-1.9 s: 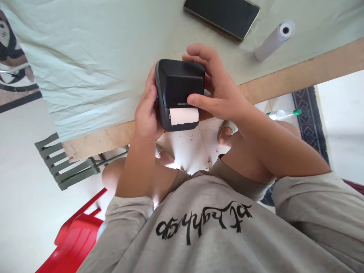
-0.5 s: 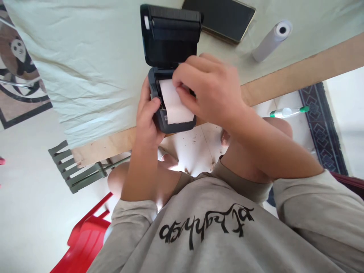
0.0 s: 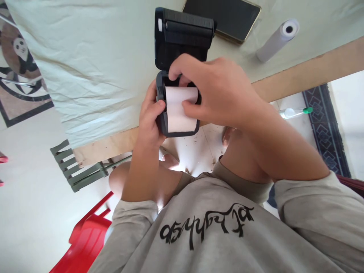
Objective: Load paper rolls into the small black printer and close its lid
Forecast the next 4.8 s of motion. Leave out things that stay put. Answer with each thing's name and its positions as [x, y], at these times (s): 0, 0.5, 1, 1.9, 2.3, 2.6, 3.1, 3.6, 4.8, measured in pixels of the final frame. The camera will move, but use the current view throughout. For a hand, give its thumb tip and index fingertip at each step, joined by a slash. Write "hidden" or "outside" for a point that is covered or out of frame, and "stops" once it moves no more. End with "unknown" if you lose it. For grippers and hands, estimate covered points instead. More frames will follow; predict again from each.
thin paper roll with wide black core: [181, 99] [236, 87] [229, 70] [226, 68] stops
white paper roll with narrow core: [278, 41] [278, 41] [278, 41] [295, 23] [251, 56] [190, 84] [178, 86] [173, 95] [184, 123]
left hand: [164, 99]/[167, 79] [163, 95]/[164, 78] [164, 93]/[168, 78] [164, 95]/[166, 79] [162, 96]/[164, 79] [163, 97]/[165, 80] [162, 98]/[162, 81] [161, 98]/[163, 81] [180, 125]/[160, 75]
right hand: [192, 99]/[175, 80] [243, 79]/[230, 75] [220, 81]/[223, 64] [295, 33]/[298, 11] [216, 92]/[213, 82] [193, 95]/[182, 79] [186, 92]/[192, 94] [188, 92]/[189, 99] [200, 96]/[192, 74]

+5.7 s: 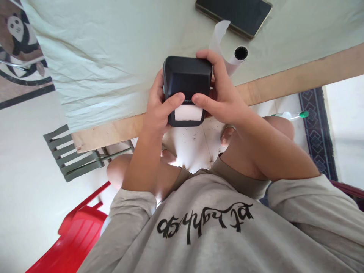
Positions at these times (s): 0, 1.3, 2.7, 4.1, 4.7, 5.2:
white paper roll with narrow core: [188, 113] [187, 106] outside [284, 35] stops
left hand: [185, 94]/[179, 70] [162, 72]/[175, 71] [168, 73]/[179, 66] [172, 71]/[179, 64] stops
right hand: [194, 101]/[195, 57] [201, 100]/[190, 65] [302, 5]/outside [235, 65]/[236, 38] [229, 69]/[228, 58] [235, 56]/[228, 53]

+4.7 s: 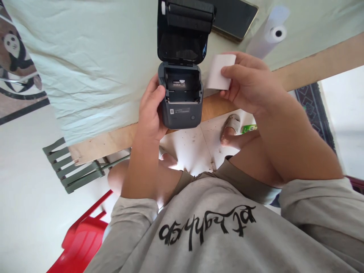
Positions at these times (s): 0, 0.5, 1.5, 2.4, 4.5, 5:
thin paper roll with wide black core: [222, 72] [228, 69] [183, 72] [183, 98] [182, 114] [184, 114]
black smartphone: [226, 14] [226, 14] [226, 14] [226, 14] hidden [212, 40]
left hand: [162, 81]/[170, 73] [163, 82]/[170, 73] [162, 83]/[168, 72] [181, 107]/[168, 76] [179, 96]/[171, 78] [178, 95]/[170, 77]
right hand: [220, 74]/[219, 62] [224, 61]/[217, 58] [196, 81]/[186, 75] [223, 53]/[224, 6] unknown

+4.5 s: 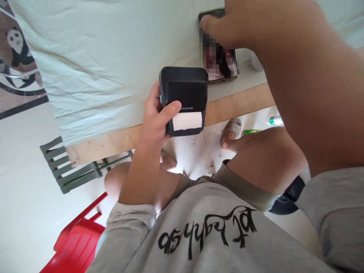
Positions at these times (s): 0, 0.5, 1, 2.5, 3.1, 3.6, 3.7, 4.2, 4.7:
thin paper roll with wide black core: [187, 121] [188, 120] [188, 119] [187, 116] [188, 114] [186, 98] [188, 99] [250, 57] [235, 74]
black smartphone: hidden [219, 44] [217, 40] [232, 31] stops
left hand: [184, 101]/[177, 82] [183, 99]/[176, 80] [182, 99]/[176, 79] [160, 83]/[177, 83] [160, 81]/[173, 76] [171, 87]/[180, 82] [170, 88]/[181, 83] [168, 84]/[179, 82] [166, 85]/[179, 81]

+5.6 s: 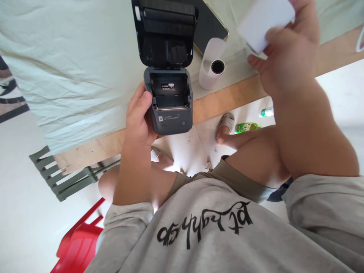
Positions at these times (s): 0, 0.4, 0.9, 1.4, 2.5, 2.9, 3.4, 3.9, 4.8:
thin paper roll with wide black core: [213, 73] [213, 73] [213, 73] [213, 73] [213, 73] [213, 73] [213, 73] [213, 73] [207, 91]
white paper roll with narrow core: [267, 21] [265, 33] [276, 31] [173, 88] [165, 107] [173, 121] [172, 122] [171, 123] [173, 119]
left hand: [148, 89]/[160, 80] [146, 87]/[160, 81] [148, 89]/[159, 81] [147, 88]/[159, 82] [172, 114]/[154, 74] [171, 114]/[156, 77] unknown
right hand: [265, 44]/[278, 8] [274, 31]/[268, 28] [294, 9]/[280, 7] [192, 97]/[168, 68] [196, 80]/[189, 48] [193, 88]/[180, 70] [180, 103]/[169, 88] [184, 86]/[174, 65] [211, 98]/[202, 86]

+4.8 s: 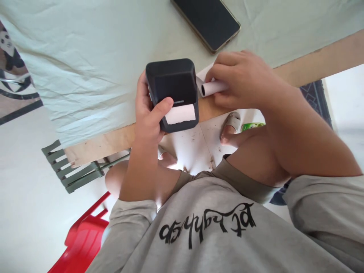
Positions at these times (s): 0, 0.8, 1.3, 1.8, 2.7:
thin paper roll with wide black core: [214, 88] [271, 14] [293, 8] [276, 22] [276, 22]
white paper roll with narrow core: [180, 114] [179, 115] [179, 115] [180, 116] [177, 89]
left hand: [172, 99]/[156, 72] [171, 101]/[155, 70] [170, 102]/[155, 69] [152, 90]/[159, 70] [155, 84]/[158, 64]
right hand: [218, 95]/[210, 83] [268, 34]/outside [267, 22]/outside [256, 34]/outside [201, 61]/[198, 60]

